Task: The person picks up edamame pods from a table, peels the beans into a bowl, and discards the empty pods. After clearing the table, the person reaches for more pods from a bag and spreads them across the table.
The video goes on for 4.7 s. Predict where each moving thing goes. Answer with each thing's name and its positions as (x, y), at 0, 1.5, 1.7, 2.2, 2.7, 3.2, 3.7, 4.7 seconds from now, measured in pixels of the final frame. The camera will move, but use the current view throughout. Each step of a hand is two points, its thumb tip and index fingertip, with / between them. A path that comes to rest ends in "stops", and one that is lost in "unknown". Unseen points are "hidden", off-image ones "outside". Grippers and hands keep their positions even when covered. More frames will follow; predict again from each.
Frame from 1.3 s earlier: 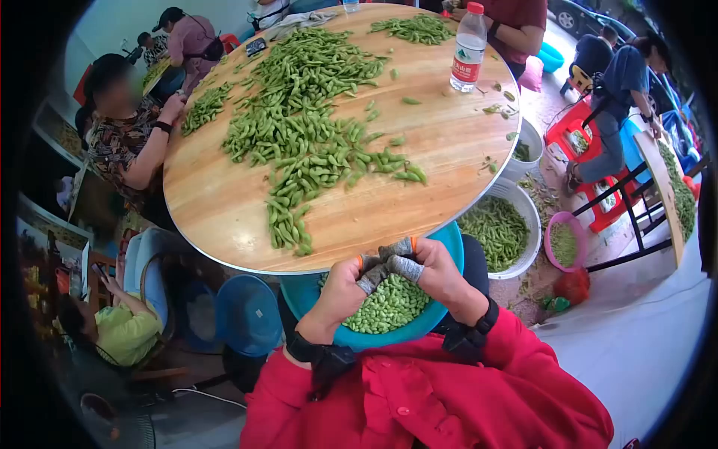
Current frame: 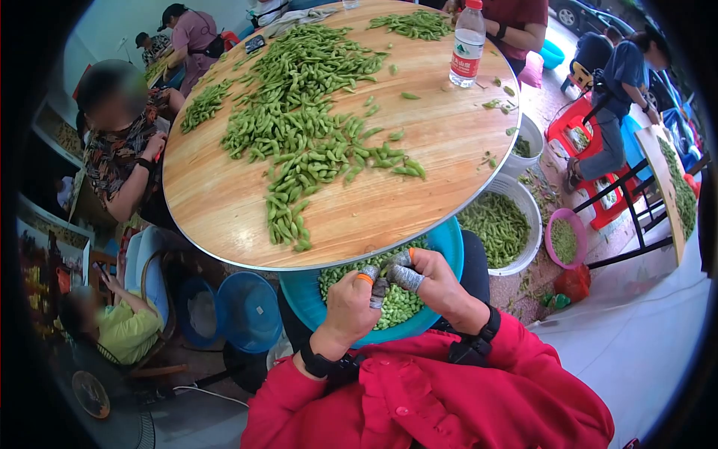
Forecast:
green edamame pod: hidden hidden hidden hidden (302, 241) (315, 252) (364, 268) (374, 268)
left hand: (383, 284)/(375, 275) (384, 283)/(385, 275) (379, 280)/(382, 273) (376, 284)/(381, 275) (312, 262)/(309, 252) (316, 249)/(321, 242) (364, 277)/(356, 246) (374, 278)/(364, 252)
right hand: (392, 270)/(385, 269) (389, 277)/(389, 277) (388, 283)/(388, 280) (389, 276)/(389, 281) (510, 233)/(512, 222) (409, 261)/(401, 251) (379, 274)/(368, 267) (386, 270)/(377, 271)

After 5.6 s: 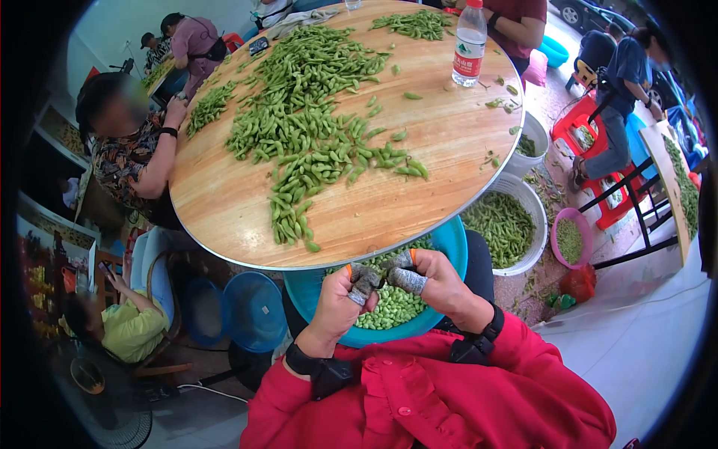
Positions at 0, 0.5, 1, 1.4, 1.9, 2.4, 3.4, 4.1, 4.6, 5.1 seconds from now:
green edamame pod: (312, 246) (312, 246) (310, 246) (318, 244) (375, 263) (383, 272) (386, 272) (387, 278) (383, 276) (380, 280)
left hand: (373, 275)/(376, 282) (376, 284)/(379, 287) (310, 254)/(307, 241) (326, 248)/(323, 247) (376, 273)/(379, 263) (367, 290)/(367, 283) (368, 303)/(368, 295) (374, 298)/(373, 289) (376, 281)/(376, 277) (375, 281)/(377, 281)
right hand: (391, 274)/(385, 272) (393, 280)/(387, 282) (510, 221)/(511, 217) (427, 247)/(420, 236) (381, 268)/(375, 262) (395, 270)/(391, 281) (398, 270)/(393, 277) (393, 273)/(393, 282) (392, 270)/(392, 279) (391, 277)/(389, 286)

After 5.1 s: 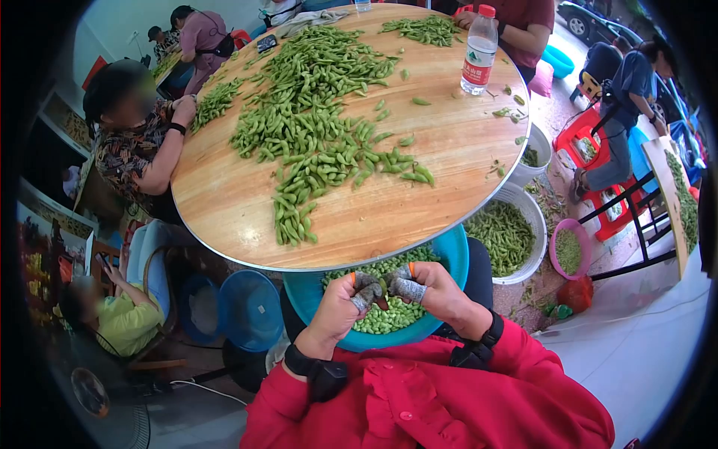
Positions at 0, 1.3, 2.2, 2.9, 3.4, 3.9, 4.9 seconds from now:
green edamame pod: hidden hidden hidden (311, 223) (376, 271) (380, 277) (383, 286)
left hand: (378, 286)/(380, 286) (372, 298)/(376, 297) (314, 244)/(305, 245) (323, 226)/(310, 228) (371, 277)/(370, 267) (374, 284)/(375, 273) (379, 291)/(378, 288)
right hand: (395, 282)/(392, 291) (386, 298)/(386, 300) (495, 252)/(493, 241) (405, 276)/(400, 268) (383, 270)/(381, 276) (387, 279)/(385, 282) (388, 284)/(389, 291)

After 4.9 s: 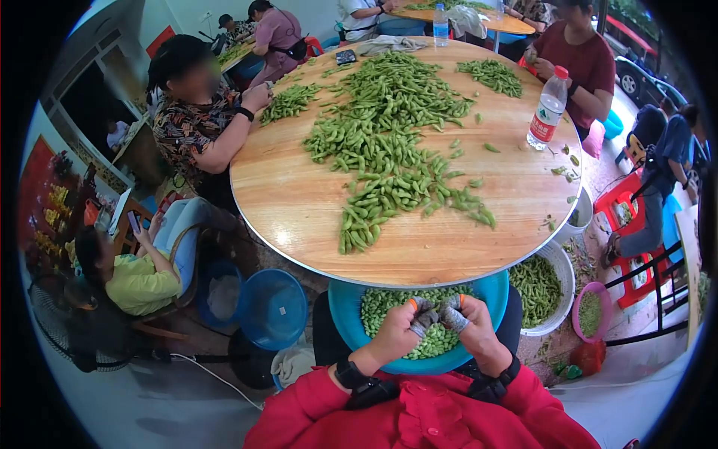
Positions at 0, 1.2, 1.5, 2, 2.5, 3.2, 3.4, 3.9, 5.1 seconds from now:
green edamame pod: hidden hidden (441, 287) (442, 311) (452, 315) (451, 320) (451, 320) (445, 318) hidden
left hand: (433, 315)/(433, 312) (397, 240)/(390, 237) (442, 290)/(447, 277) (434, 300)/(444, 318) (453, 330)/(443, 316) (432, 331)/(436, 323) (431, 332)/(436, 327) (437, 319)/(436, 324) (420, 263)/(415, 256)
right hand: (443, 310)/(442, 316) (515, 296)/(513, 286) (447, 305)/(445, 281) (464, 318)/(456, 300) (462, 317)/(456, 320) (459, 318)/(456, 324) (458, 318)/(456, 324) (454, 316)/(452, 320) (520, 293)/(517, 288)

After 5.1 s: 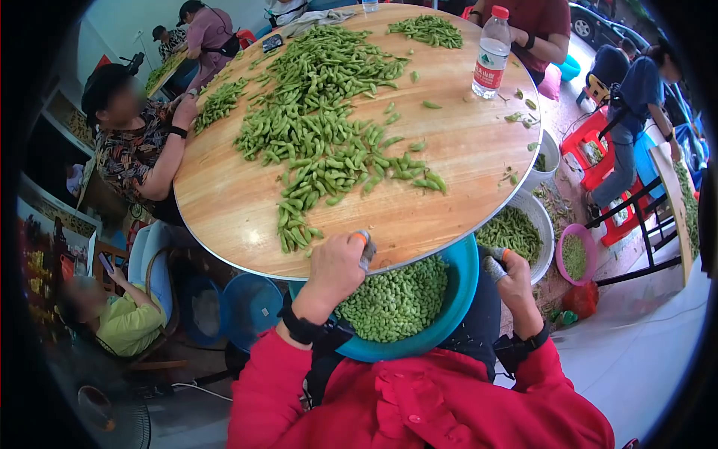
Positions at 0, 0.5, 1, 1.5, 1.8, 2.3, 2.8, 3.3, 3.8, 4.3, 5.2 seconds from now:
green edamame pod: hidden (394, 289) (401, 299) (398, 295) (395, 298) (390, 303) (390, 300) (386, 301) hidden hidden hidden
green edamame pod: hidden hidden hidden hidden hidden hidden hidden hidden (329, 204) (392, 276) (410, 299)
left hand: (367, 247)/(359, 241) (394, 305)/(386, 277) (400, 317)/(398, 286) (397, 306)/(388, 297) (388, 304)/(389, 306) (397, 309)/(401, 306) (385, 301)/(387, 303) (378, 304)/(386, 299) (335, 222)/(329, 214) (385, 276)/(388, 277) (400, 306)/(397, 310)
right hand: (488, 260)/(484, 254) (406, 295)/(400, 298) (408, 300)/(406, 307) (406, 294)/(405, 301) (405, 298)/(400, 300) (400, 303)/(400, 304) (397, 309)/(403, 307) (394, 307)/(396, 305) (521, 251)/(516, 248) (420, 280)/(409, 273) (421, 298)/(414, 303)

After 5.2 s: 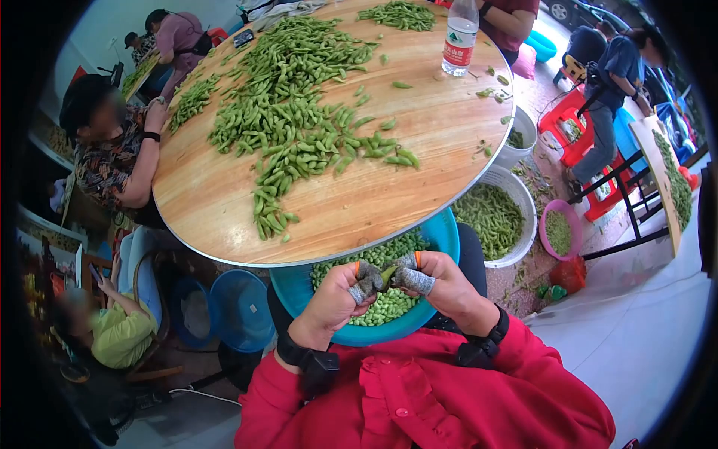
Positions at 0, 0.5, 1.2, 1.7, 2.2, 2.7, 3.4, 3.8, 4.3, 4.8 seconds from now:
green edamame pod: (388, 274) (386, 273) (386, 279) (386, 277) (384, 282) (378, 279) (377, 278) (419, 253) hidden hidden
right hand: (399, 272)/(393, 279) (392, 272)/(392, 274) (393, 280)/(387, 276) (393, 284)/(388, 282) (391, 283)/(389, 285) (388, 276)/(391, 276) (382, 282)/(387, 286) (428, 247)/(422, 247) (408, 279)/(403, 271) (402, 279)/(400, 285)

